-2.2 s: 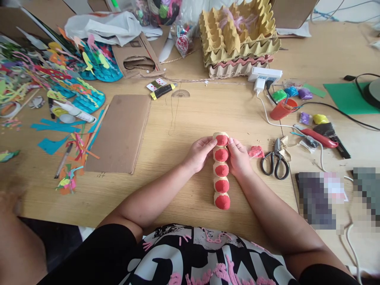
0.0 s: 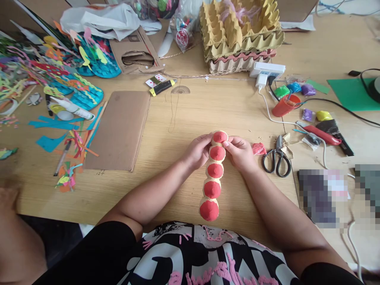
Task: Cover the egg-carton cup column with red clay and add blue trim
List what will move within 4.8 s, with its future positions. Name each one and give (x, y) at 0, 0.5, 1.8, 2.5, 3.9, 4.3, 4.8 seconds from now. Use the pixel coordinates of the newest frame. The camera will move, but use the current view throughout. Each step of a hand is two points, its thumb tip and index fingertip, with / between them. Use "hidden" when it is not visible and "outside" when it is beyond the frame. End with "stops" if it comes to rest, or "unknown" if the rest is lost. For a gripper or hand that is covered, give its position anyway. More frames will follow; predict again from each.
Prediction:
left hand: (216, 128)/(220, 138) (218, 130)/(220, 137) (225, 138)/(216, 125) (224, 137)/(213, 122) (216, 128)/(209, 138) (216, 130)/(209, 142) (217, 131)/(209, 143)
right hand: (222, 141)/(222, 145) (230, 134)/(223, 143) (227, 135)/(223, 144) (228, 133)/(222, 142) (221, 138)/(222, 140) stops

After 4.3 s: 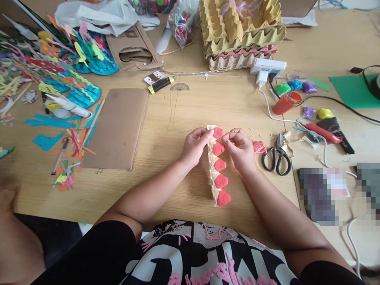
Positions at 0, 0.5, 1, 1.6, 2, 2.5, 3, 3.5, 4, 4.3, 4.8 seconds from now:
left hand: (215, 128)/(208, 140) (216, 129)/(208, 141) (215, 129)/(209, 141) (215, 129)/(209, 140) (216, 130)/(210, 141) (212, 124)/(211, 132) (211, 125)/(213, 133) (217, 129)/(220, 135) (219, 134)/(219, 136) (223, 139)/(217, 138) (218, 134)/(218, 136)
right hand: (219, 136)/(221, 139) (218, 136)/(224, 141) (218, 137)/(224, 140) (218, 136)/(224, 141) (218, 137)/(225, 140) (221, 135)/(226, 138) (240, 127)/(239, 140) (235, 126)/(231, 134) (226, 136)/(224, 137) stops

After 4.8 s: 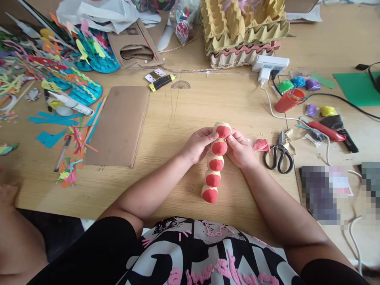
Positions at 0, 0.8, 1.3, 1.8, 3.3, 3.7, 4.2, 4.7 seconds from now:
egg-carton cup strip with red clay: (216, 164) (219, 169) (222, 174) (222, 173) (222, 172) (224, 175) stops
left hand: (219, 131)/(219, 134) (220, 132)/(218, 142) (221, 133)/(223, 139) (221, 132)/(223, 137) (217, 133)/(220, 139) (221, 133)/(222, 140) (221, 135)/(216, 144) (224, 137)/(211, 146)
right hand: (229, 134)/(223, 136) (229, 132)/(225, 139) (223, 133)/(222, 141) (224, 132)/(222, 141) (225, 131)/(223, 141) (221, 134)/(222, 142) (219, 134)/(221, 144) (221, 140)/(222, 147)

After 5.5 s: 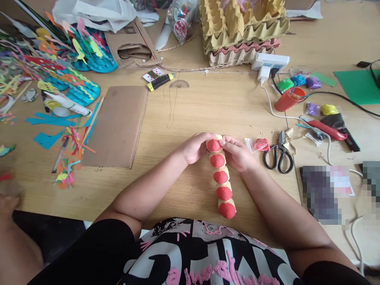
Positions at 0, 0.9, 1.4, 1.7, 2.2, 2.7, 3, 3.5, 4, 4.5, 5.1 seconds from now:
egg-carton cup strip with red clay: (221, 177) (221, 176) (221, 176) (222, 177) (221, 184) (221, 183) (221, 182) (221, 182) (222, 180) (221, 179) (218, 165)
left hand: (220, 133)/(213, 143) (216, 132)/(215, 140) (216, 133)/(215, 140) (216, 136)/(213, 142) (212, 146)/(206, 150) (213, 145)/(205, 148) (218, 143)/(202, 149) (215, 144)/(202, 149) (218, 143)/(205, 148) (221, 141)/(209, 149) (221, 129)/(224, 135)
right hand: (220, 139)/(221, 146) (221, 139)/(220, 145) (220, 139)/(221, 146) (222, 138)/(222, 146) (217, 146)/(216, 152) (217, 145)/(219, 152) (216, 145)/(218, 151) (216, 145)/(218, 151) (217, 143)/(220, 150) (217, 142)/(220, 149) (229, 128)/(223, 135)

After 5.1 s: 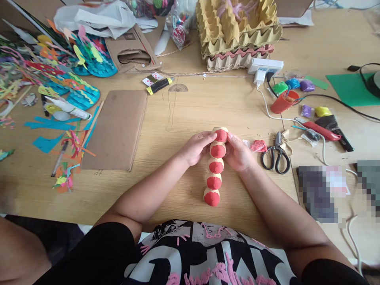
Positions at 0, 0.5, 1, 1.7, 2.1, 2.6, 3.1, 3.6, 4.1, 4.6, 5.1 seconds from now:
left hand: (219, 131)/(222, 137) (223, 133)/(217, 139) (221, 131)/(220, 136) (223, 135)/(215, 143) (221, 133)/(214, 142) (223, 138)/(219, 139) (225, 140)/(218, 139) (216, 126)/(219, 135) (216, 130)/(217, 139) (216, 131)/(220, 136) (217, 132)/(216, 142)
right hand: (227, 131)/(221, 137) (220, 136)/(221, 142) (222, 135)/(221, 140) (219, 135)/(217, 140) (219, 135)/(216, 143) (224, 130)/(218, 136) (226, 130)/(218, 137) (218, 138)/(217, 140) (212, 142)/(219, 148) (222, 136)/(221, 141) (226, 137)/(220, 141)

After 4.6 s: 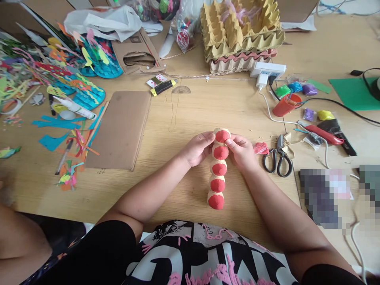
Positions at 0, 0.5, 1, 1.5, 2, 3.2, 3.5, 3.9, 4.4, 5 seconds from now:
egg-carton cup strip with red clay: (219, 169) (220, 172) (219, 174) (221, 178) (217, 174) (220, 168) (219, 167) (219, 168) (218, 170) (222, 172)
left hand: (219, 133)/(223, 138) (220, 134)/(219, 144) (220, 136)/(218, 143) (222, 140)/(219, 145) (221, 134)/(222, 142) (223, 138)/(217, 141) (224, 141)/(217, 142) (224, 143)/(213, 143) (223, 141)/(218, 143) (220, 133)/(223, 142)
right hand: (224, 138)/(223, 142) (229, 139)/(222, 143) (226, 137)/(223, 142) (221, 138)/(221, 146) (223, 133)/(219, 141) (229, 128)/(221, 138) (226, 134)/(225, 141) (219, 143)/(223, 144) (219, 145)/(221, 143) (228, 137)/(224, 143)

